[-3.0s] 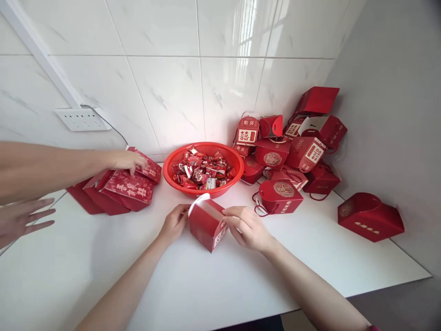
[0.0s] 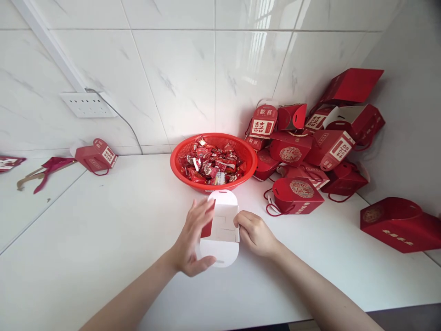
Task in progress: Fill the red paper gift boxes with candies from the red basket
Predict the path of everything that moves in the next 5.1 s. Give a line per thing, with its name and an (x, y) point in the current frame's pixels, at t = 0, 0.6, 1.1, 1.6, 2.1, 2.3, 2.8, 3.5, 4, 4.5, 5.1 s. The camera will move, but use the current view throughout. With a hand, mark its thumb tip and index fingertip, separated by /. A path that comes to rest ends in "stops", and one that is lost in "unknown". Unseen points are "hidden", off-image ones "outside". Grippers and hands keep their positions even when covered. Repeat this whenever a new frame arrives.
red gift box with double-happiness label: (220, 230) (221, 225) (224, 230) (222, 230) (214, 210) stops
dark red candy packet with white print: hidden hidden hidden hidden hidden hidden hidden hidden (212, 178) (212, 171) (214, 211)
left hand: (215, 255)/(215, 214) (210, 234)/(213, 209) (218, 247)/(217, 205) (219, 259)/(215, 203) (212, 226)/(203, 191) stops
right hand: (244, 225)/(238, 230) (244, 225)/(237, 228) (241, 245)/(243, 236) (239, 254)/(234, 229) (245, 191)/(242, 187) (228, 168)/(224, 172) (204, 188)/(200, 190) (206, 187)/(202, 189) (207, 174)/(203, 174) (211, 164)/(207, 164) (228, 160)/(223, 163)

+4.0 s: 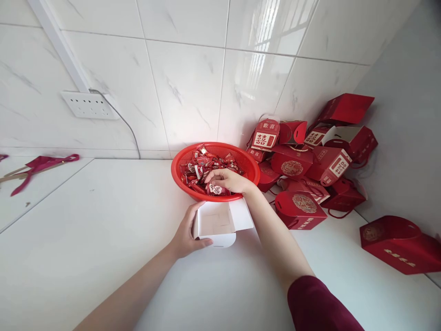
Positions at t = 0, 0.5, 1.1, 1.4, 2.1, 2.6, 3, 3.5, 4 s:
dark red candy packet with white print: (216, 188) (216, 181) (217, 223) stops
right hand: (211, 184)/(206, 183) (215, 173)/(212, 173) (232, 171)/(226, 173) (241, 178)/(237, 178) (230, 196)/(232, 197) (228, 192)/(235, 193) (225, 196)/(233, 199) (221, 202)/(224, 203) (219, 202)/(221, 202)

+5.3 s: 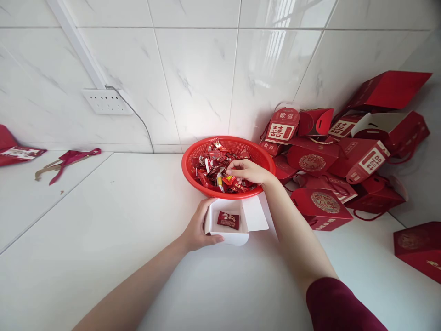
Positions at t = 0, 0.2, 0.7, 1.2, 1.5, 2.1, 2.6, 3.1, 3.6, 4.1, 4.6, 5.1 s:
red candy packet with yellow lettering: (228, 180) (220, 196) (223, 230) stops
left hand: (223, 239)/(217, 198) (223, 239)/(218, 199) (223, 240)/(217, 199) (223, 240)/(217, 199) (222, 240)/(217, 198) (223, 239)/(217, 199) (223, 240)/(218, 199) (222, 241)/(217, 199) (221, 242)/(216, 199) (221, 239)/(216, 199) (221, 238)/(215, 198) (225, 249)/(216, 205)
right hand: (226, 174)/(227, 176) (230, 179)/(222, 182) (226, 178)/(226, 184) (239, 185)/(234, 188) (240, 192)/(229, 194) (233, 192)/(228, 194) (228, 192)/(213, 178) (227, 186)/(222, 184) (206, 187)/(201, 187) (249, 169)/(246, 168) (209, 189)/(212, 185) (213, 179)/(215, 180)

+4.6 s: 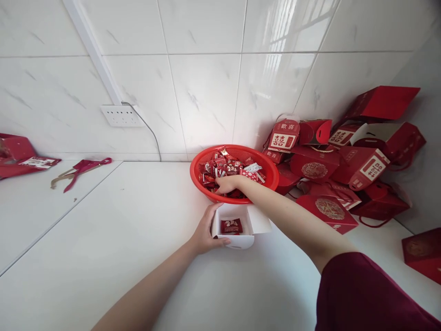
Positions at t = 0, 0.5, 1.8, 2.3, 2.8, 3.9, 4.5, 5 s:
red gift box with double-happiness label: (235, 226) (237, 228) (244, 247) (254, 277) (247, 250) (247, 253) (126, 183) (128, 161)
left hand: (230, 243)/(223, 204) (235, 254)/(225, 210) (222, 220)/(225, 209) unknown
right hand: (216, 196)/(218, 192) (221, 186)/(222, 187) (277, 229)/(275, 204) (269, 280)/(260, 226) (261, 263)/(250, 242) (262, 252)/(253, 239) (247, 245)/(243, 241) (246, 236)/(245, 246)

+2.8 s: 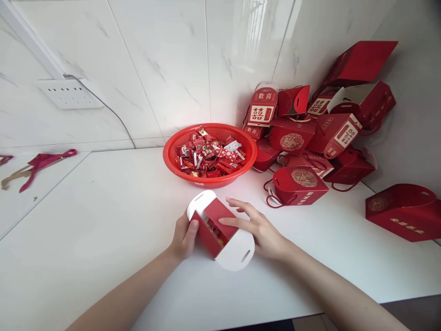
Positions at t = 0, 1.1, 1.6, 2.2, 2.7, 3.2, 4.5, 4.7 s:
red gift box with double-happiness label: (218, 229) (216, 233) (88, 176) (90, 152) (92, 145) (88, 147) stops
red gift box with gold emblem and cord handles: (300, 185) (300, 185) (300, 185) (300, 185) (300, 185) (300, 185) (254, 195) (215, 215)
left hand: (192, 221)/(206, 210) (228, 263)/(230, 234) (94, 176)/(87, 165) (105, 150)/(98, 142) (106, 148)/(92, 134) (163, 166)/(174, 152) (213, 218)/(218, 201) (196, 207)/(201, 194)
right hand: (233, 239)/(221, 221) (232, 229)/(224, 218) (222, 224)/(219, 221) (222, 215)/(221, 225) (219, 209)/(220, 220) (218, 213)/(217, 219) (271, 170)/(269, 161) (254, 182)/(253, 173)

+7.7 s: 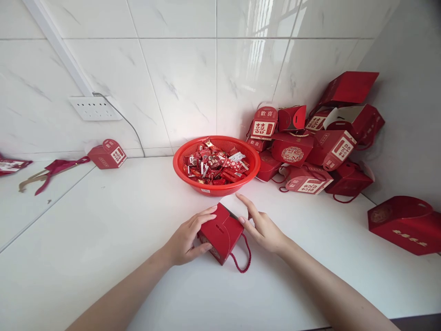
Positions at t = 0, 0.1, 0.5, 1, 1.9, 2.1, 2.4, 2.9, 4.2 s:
left hand: (211, 244)/(216, 217) (211, 245)/(216, 218) (208, 243)/(212, 230) (210, 253)/(215, 239) (211, 249)/(223, 235) (210, 245)/(225, 241) (213, 277)/(232, 254) (223, 267)/(219, 215) (217, 250)/(219, 210)
right hand: (241, 217)/(237, 196) (241, 217)/(237, 195) (245, 217)/(235, 206) (245, 221)/(232, 214) (242, 218)/(232, 203) (242, 217)/(231, 207) (242, 215)/(231, 208) (239, 219)/(227, 207) (255, 227)/(239, 225)

